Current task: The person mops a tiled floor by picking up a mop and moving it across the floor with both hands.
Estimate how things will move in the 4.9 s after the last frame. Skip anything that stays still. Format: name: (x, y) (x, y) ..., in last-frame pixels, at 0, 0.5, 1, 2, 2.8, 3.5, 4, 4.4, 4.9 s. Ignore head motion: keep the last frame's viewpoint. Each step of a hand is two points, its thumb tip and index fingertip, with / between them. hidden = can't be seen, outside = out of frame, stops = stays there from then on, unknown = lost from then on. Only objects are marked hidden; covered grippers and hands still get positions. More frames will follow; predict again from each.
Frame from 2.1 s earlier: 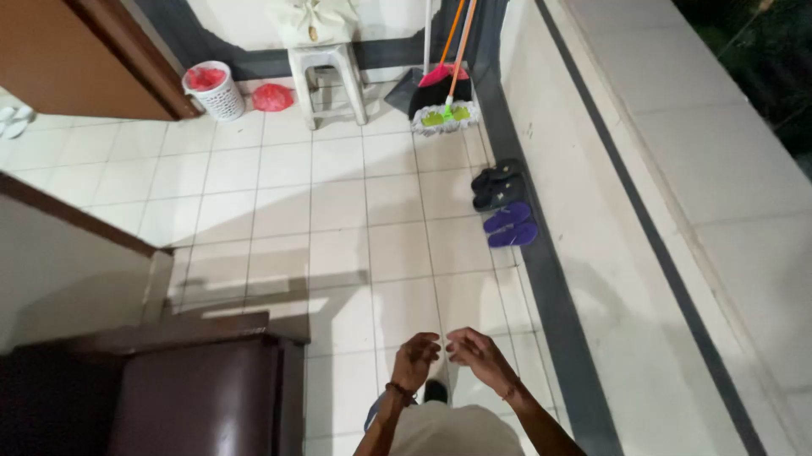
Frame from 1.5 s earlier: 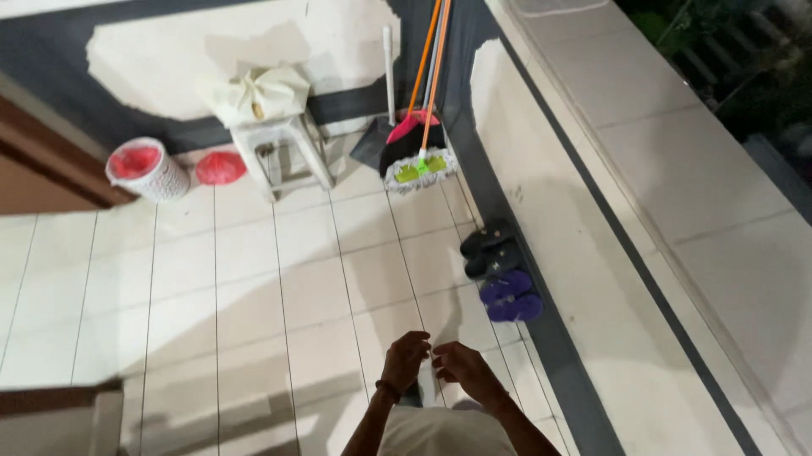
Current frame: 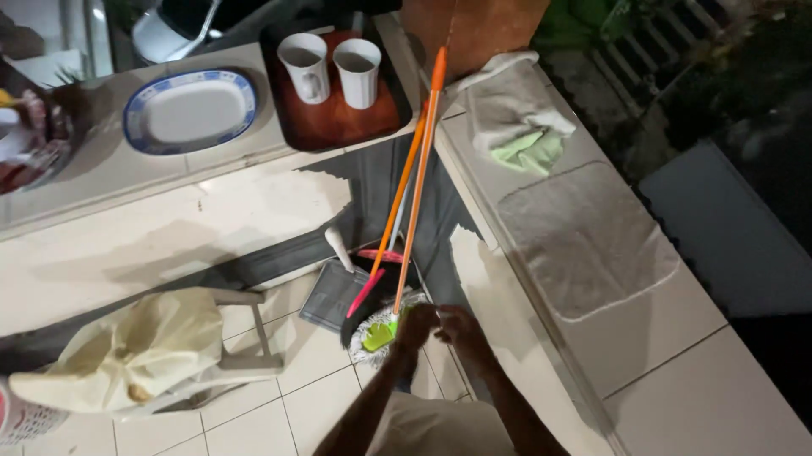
flat mop with orange handle and green head: (412, 225) (405, 191) (412, 203) (326, 308) (80, 298) outside outside outside outside
left hand: (432, 313)/(435, 315) (414, 185)/(405, 176) (409, 206)/(402, 205) (382, 273)/(372, 283) (210, 275)/(201, 275) (139, 272)/(134, 274) (166, 275)/(160, 274) (165, 300)/(155, 298) (117, 313)/(112, 320)
right hand: (442, 324)/(437, 313) (439, 276)/(433, 272) (436, 273)/(436, 262) (348, 346)/(370, 345) (167, 330)/(182, 330) outside/(9, 339) outside outside outside

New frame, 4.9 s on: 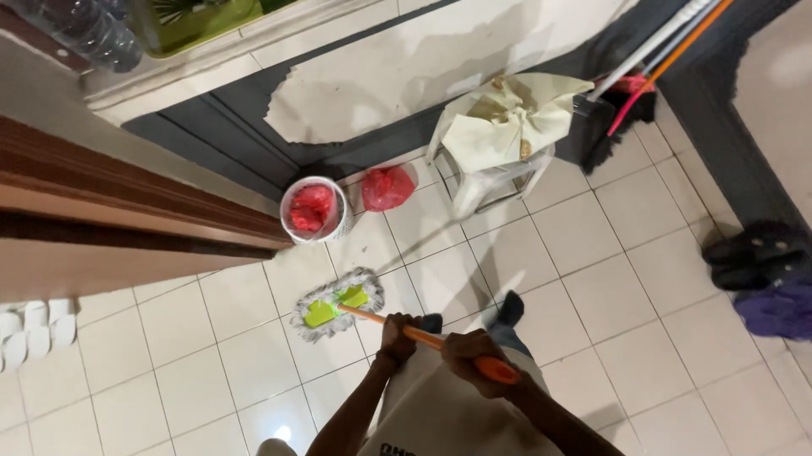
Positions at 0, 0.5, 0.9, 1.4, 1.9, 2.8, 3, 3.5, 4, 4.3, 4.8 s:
flat mop with orange handle and green head: (387, 323) (430, 277) (387, 333) (435, 281) (423, 321) (512, 298) (465, 325) (444, 309) (436, 323) (406, 359) (516, 309)
left hand: (419, 321)/(415, 327) (453, 290)/(445, 296) (415, 342)/(418, 340) (455, 291)/(446, 298) (443, 341)/(441, 338) (526, 316)/(519, 320) (484, 344)/(480, 342) (460, 313)/(454, 319) (453, 331)/(448, 333) (428, 374)/(430, 371) (519, 312)/(519, 311)
right hand: (449, 366)/(450, 363) (458, 379)/(474, 377) (451, 378)/(457, 370) (453, 375)/(459, 364) (472, 373)/(482, 362) (525, 377)/(537, 369) (521, 378)/(539, 374) (491, 363)/(499, 351) (464, 394)/(475, 377) (475, 385)/(479, 378) (501, 395)/(518, 393)

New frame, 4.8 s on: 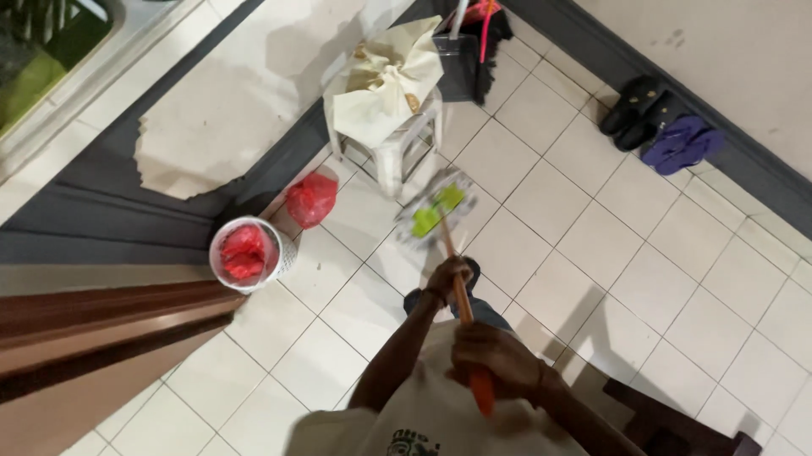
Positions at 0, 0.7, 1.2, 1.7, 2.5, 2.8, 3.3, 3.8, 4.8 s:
flat mop with orange handle and green head: (455, 272) (384, 340) (465, 262) (418, 301) (470, 269) (444, 284) (339, 345) (381, 302) (451, 288)
left hand: (464, 265)/(463, 264) (409, 341)/(413, 338) (471, 263)/(466, 264) (434, 303)/(426, 304) (480, 272)/(470, 275) (461, 290)/(452, 292) (362, 335)/(357, 340) (407, 302)/(400, 306) (461, 289)/(451, 292)
right hand: (452, 381)/(466, 375) (465, 351)/(470, 345) (482, 354)/(496, 347) (496, 356)/(500, 347) (503, 364)/(516, 358) (506, 370)/(510, 364) (413, 366)/(412, 365) (446, 363)/(437, 353) (440, 399)/(445, 392)

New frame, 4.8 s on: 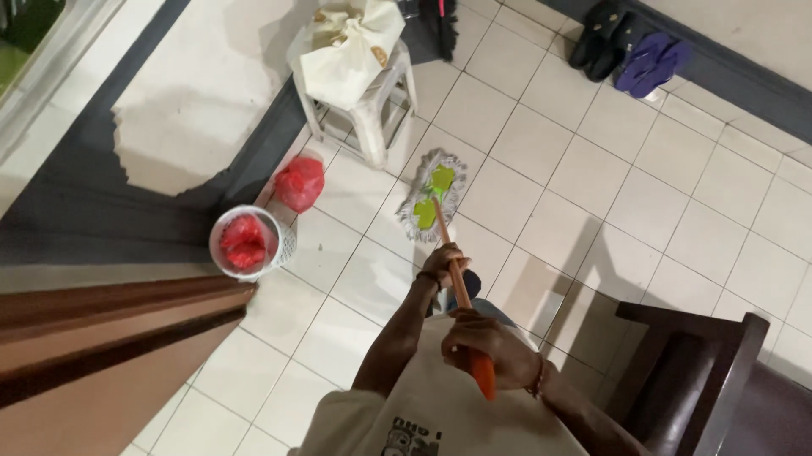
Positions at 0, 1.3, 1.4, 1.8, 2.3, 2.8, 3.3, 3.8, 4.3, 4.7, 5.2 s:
flat mop with orange handle and green head: (452, 260) (474, 263) (487, 288) (517, 341) (479, 320) (438, 441) (484, 359) outside (478, 422) (493, 410) outside
left hand: (469, 262)/(459, 267) (476, 278)/(469, 281) (485, 303)/(476, 305) (497, 352)/(490, 345) (451, 324)/(446, 318) (395, 415)/(397, 413) (450, 353)/(461, 354) (405, 434)/(403, 442) (438, 390)/(440, 399) (452, 388)/(452, 397) (429, 425)/(427, 433)
right hand: (448, 363)/(451, 356) (515, 363)/(516, 358) (520, 384)/(525, 384) (485, 372)/(489, 372) (463, 426)/(454, 417) outside (433, 430)/(427, 418) outside (422, 450)/(424, 449) outside outside

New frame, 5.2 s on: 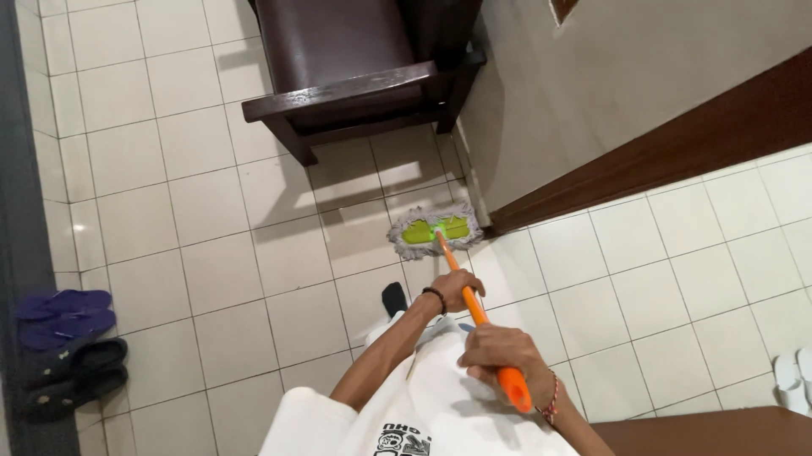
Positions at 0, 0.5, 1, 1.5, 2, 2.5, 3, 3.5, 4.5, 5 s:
flat mop with orange handle and green head: (461, 281) (415, 275) (509, 287) (524, 301) (501, 236) (511, 275) (430, 212) (420, 236) (463, 210) (366, 257)
left hand: (472, 303)/(478, 298) (433, 281)/(441, 276) (520, 306)/(527, 304) (520, 316)/(533, 314) (508, 261)/(513, 255) (510, 297)/(521, 296) (446, 227)/(448, 225) (445, 245)/(440, 252) (479, 229)/(472, 233) (390, 265)/(387, 266)
right hand: (465, 365)/(469, 359) (462, 340)/(466, 350) (541, 338)/(533, 348) (573, 307)/(561, 320) (561, 287)/(550, 293) (540, 261)/(537, 273) (447, 290)/(444, 281) (499, 273)/(499, 285) (484, 273)/(502, 272) (447, 264)/(460, 277)

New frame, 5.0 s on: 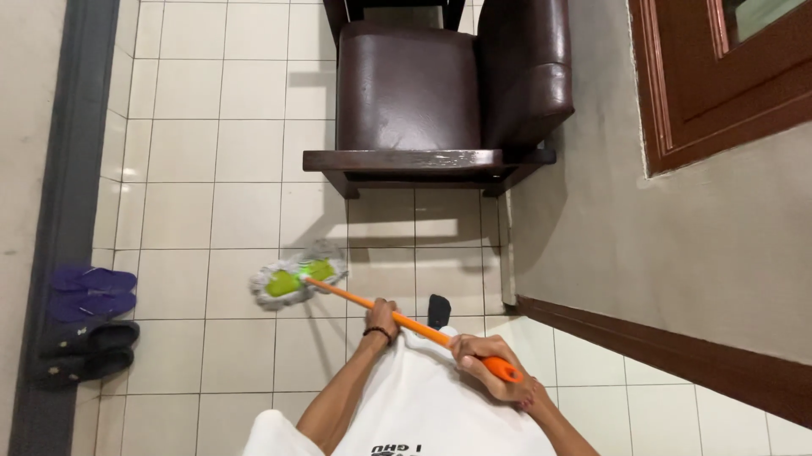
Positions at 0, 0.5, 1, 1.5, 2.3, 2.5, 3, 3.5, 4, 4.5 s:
flat mop with orange handle and green head: (381, 310) (456, 294) (377, 283) (456, 308) (415, 315) (463, 324) (486, 407) (488, 323) (504, 392) (436, 317)
left hand: (401, 311)/(398, 311) (477, 303)/(464, 306) (400, 281)/(395, 284) (478, 316)/(469, 318) (440, 328)/(434, 327) (481, 337)/(474, 336) (490, 417)/(489, 411) (487, 325)/(498, 321) (507, 392)/(513, 391) (452, 313)/(458, 312)
right hand: (463, 360)/(473, 375) (470, 402)/(492, 402) (429, 369)/(435, 366) (452, 393)/(455, 398) (477, 411)/(467, 421) (516, 448)/(501, 450) outside/(506, 454) outside outside (457, 431)/(459, 429)

